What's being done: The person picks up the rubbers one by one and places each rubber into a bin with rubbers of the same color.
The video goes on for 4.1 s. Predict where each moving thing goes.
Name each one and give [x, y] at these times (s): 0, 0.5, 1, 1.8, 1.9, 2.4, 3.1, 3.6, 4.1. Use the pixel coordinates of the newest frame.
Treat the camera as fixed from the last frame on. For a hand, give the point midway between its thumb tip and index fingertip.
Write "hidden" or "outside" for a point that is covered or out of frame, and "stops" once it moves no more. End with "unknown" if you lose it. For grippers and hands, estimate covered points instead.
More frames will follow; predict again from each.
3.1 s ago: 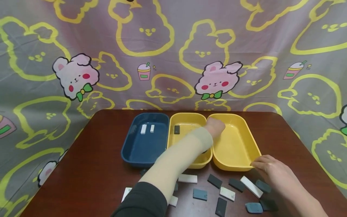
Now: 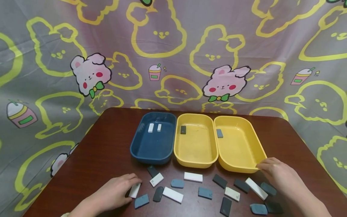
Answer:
white rubber: [134, 190] [131, 186] [136, 165] [159, 127] [161, 126] [167, 124] [169, 127] stops
left hand: [137, 194] [133, 189] [138, 169] [160, 130] [162, 129] [168, 125] [169, 127] stops
right hand: [259, 174] [251, 165] [209, 156] [168, 162] [167, 164] [165, 165] [165, 161] stops

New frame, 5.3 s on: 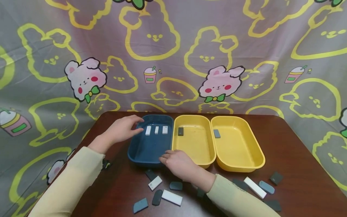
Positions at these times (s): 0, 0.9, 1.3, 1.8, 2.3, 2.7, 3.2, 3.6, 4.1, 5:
blue-grey rubber: [140, 205] [140, 205] [140, 206] [142, 209] [141, 208] [141, 198] [147, 168] [163, 152] [189, 138] [228, 127]
left hand: [143, 127] [142, 201] [143, 210] [144, 212] [144, 212] [144, 201] [148, 172] [163, 154] [190, 140] [227, 129]
right hand: [162, 162] [162, 162] [162, 162] [162, 162] [162, 162] [166, 158] [197, 152] [227, 144] [254, 142] [257, 151]

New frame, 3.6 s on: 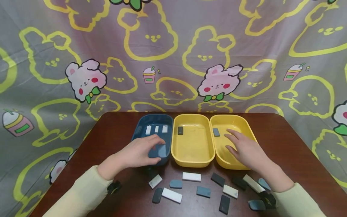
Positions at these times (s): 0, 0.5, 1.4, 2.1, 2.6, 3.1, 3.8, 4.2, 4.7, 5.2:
blue-grey rubber: [162, 151] [188, 136] [227, 126] hidden hidden hidden [222, 131] stops
left hand: [162, 153] [188, 139] [226, 128] [227, 129] [225, 130] [224, 130] [219, 125] [193, 121] [166, 142] [154, 182]
right hand: [226, 143] [253, 140] [255, 149] stops

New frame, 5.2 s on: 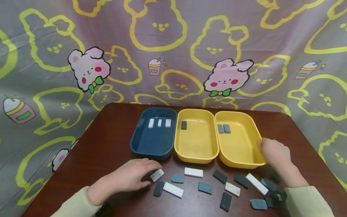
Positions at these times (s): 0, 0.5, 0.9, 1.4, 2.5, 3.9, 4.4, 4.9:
white rubber: [157, 175] [158, 178] [158, 178] [158, 177] [148, 142] [150, 128] [149, 133] [149, 134]
left hand: [157, 177] [160, 178] [160, 178] [159, 178] [150, 145] [151, 131] [149, 134] [151, 135]
right hand: [262, 149] [261, 149] [261, 149] [262, 149] [185, 152] [167, 157] stops

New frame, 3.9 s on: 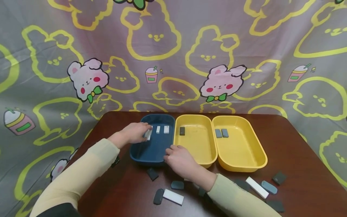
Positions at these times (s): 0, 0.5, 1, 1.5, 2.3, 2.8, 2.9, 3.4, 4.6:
left hand: [149, 137] [148, 140] [149, 141] [151, 138] [145, 162] [147, 179] stops
right hand: [165, 162] [166, 162] [166, 163] [165, 163] [183, 158] [202, 163] [203, 165] [205, 167] [206, 167]

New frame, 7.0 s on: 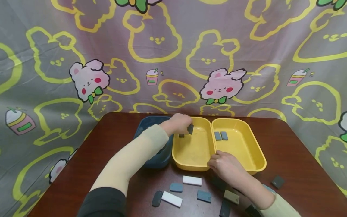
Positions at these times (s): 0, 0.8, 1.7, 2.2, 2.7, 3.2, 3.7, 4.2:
left hand: [189, 131] [191, 128] [191, 126] [186, 124] [174, 126] [158, 145] [162, 188] [159, 200]

